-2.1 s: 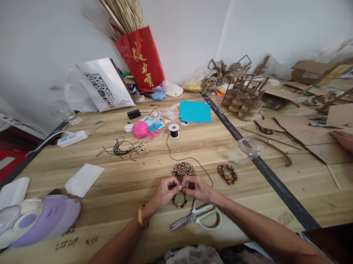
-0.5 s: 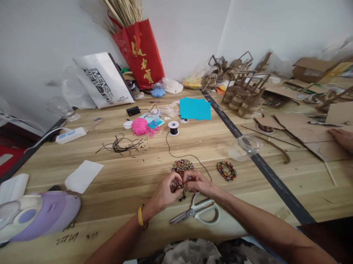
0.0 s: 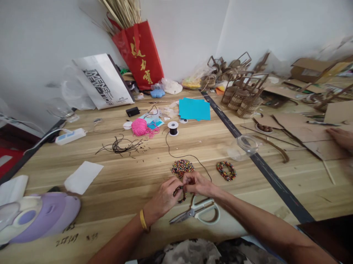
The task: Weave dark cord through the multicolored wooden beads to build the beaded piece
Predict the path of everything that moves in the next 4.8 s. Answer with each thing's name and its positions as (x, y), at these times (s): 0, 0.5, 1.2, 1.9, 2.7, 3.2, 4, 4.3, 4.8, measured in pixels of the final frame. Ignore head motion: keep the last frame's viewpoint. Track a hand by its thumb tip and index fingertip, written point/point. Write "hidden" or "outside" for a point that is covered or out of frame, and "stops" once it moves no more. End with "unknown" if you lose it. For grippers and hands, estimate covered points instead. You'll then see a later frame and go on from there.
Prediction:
left hand: (180, 189)/(185, 191) (178, 191)/(182, 193) (182, 188)/(180, 190) (181, 186)/(179, 189) (185, 189)/(182, 188) (186, 190)/(183, 190) (181, 181)/(180, 185) stops
right hand: (184, 189)/(186, 187) (185, 191)/(186, 189) (182, 194)/(185, 191) (180, 192)/(179, 192) (181, 183)/(185, 189) (181, 186)/(184, 191) (182, 184)/(183, 183) (182, 184)/(184, 186) (181, 186)/(185, 187)

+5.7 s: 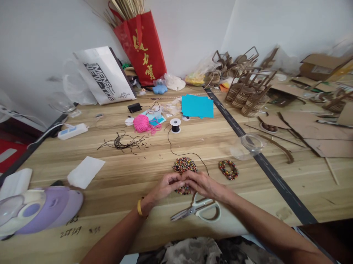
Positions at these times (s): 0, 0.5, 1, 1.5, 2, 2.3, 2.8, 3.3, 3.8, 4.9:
left hand: (185, 185)/(184, 187) (187, 187)/(182, 185) (186, 183)/(183, 183) (186, 180)/(183, 182) (186, 184)/(184, 186) (182, 182)/(180, 183) (184, 185)/(180, 187) (184, 186)/(179, 188) (189, 191)/(184, 192) (183, 182)/(180, 186)

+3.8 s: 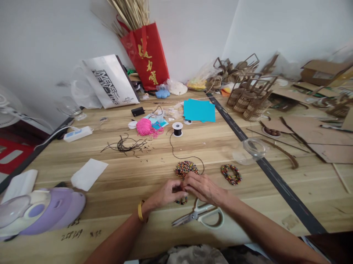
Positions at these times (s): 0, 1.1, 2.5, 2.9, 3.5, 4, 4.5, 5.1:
multicolored bead loop on dark cord: (181, 199) (182, 195) (184, 196) (184, 197) (185, 198) (188, 196) (187, 193) (185, 195)
left hand: (191, 196)/(186, 196) (185, 186)/(182, 191) (184, 187)/(184, 190) (184, 188)/(186, 190) (184, 188)/(187, 190) (186, 187)/(183, 192) stops

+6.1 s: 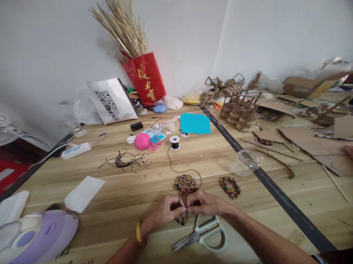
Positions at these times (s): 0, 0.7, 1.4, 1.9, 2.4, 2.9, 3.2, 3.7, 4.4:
left hand: (186, 210)/(184, 214) (183, 217)/(181, 224) (183, 211)/(181, 216) (186, 205)/(181, 212) (186, 207)/(183, 212) (188, 210)/(181, 213) (186, 208)/(179, 210) (184, 203)/(183, 210) (188, 207)/(185, 217)
right hand: (188, 212)/(193, 215) (192, 217)/(192, 221) (191, 212)/(192, 216) (187, 211)/(189, 213) (188, 212)/(193, 215) (187, 210)/(193, 213) (187, 210)/(193, 212) (187, 209)/(191, 213) (188, 213)/(184, 217)

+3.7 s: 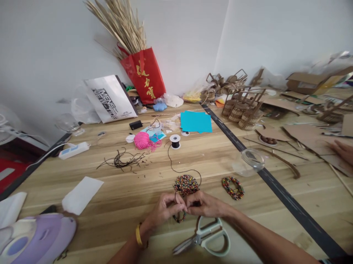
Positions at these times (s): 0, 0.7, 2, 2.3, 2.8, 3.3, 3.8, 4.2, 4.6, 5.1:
multicolored bead loop on dark cord: (180, 214) (180, 218) (180, 214) (182, 212) (185, 208) (184, 211) (184, 216) (184, 212) (184, 207) (186, 209)
left hand: (185, 207)/(184, 214) (189, 211)/(186, 221) (185, 208)/(180, 192) (185, 207)/(180, 189) (174, 195)/(174, 198) (186, 208)/(184, 200) (187, 208)/(185, 207) (185, 205)/(182, 207) (184, 204)/(181, 205) (187, 208)/(183, 207)
right hand: (188, 213)/(192, 217) (189, 216)/(185, 220) (186, 211)/(189, 212) (186, 207)/(188, 208) (190, 196)/(191, 198) (189, 200)/(189, 201) (188, 203)/(188, 204) (187, 201)/(188, 203) (186, 200)/(186, 201) (185, 202)/(190, 210)

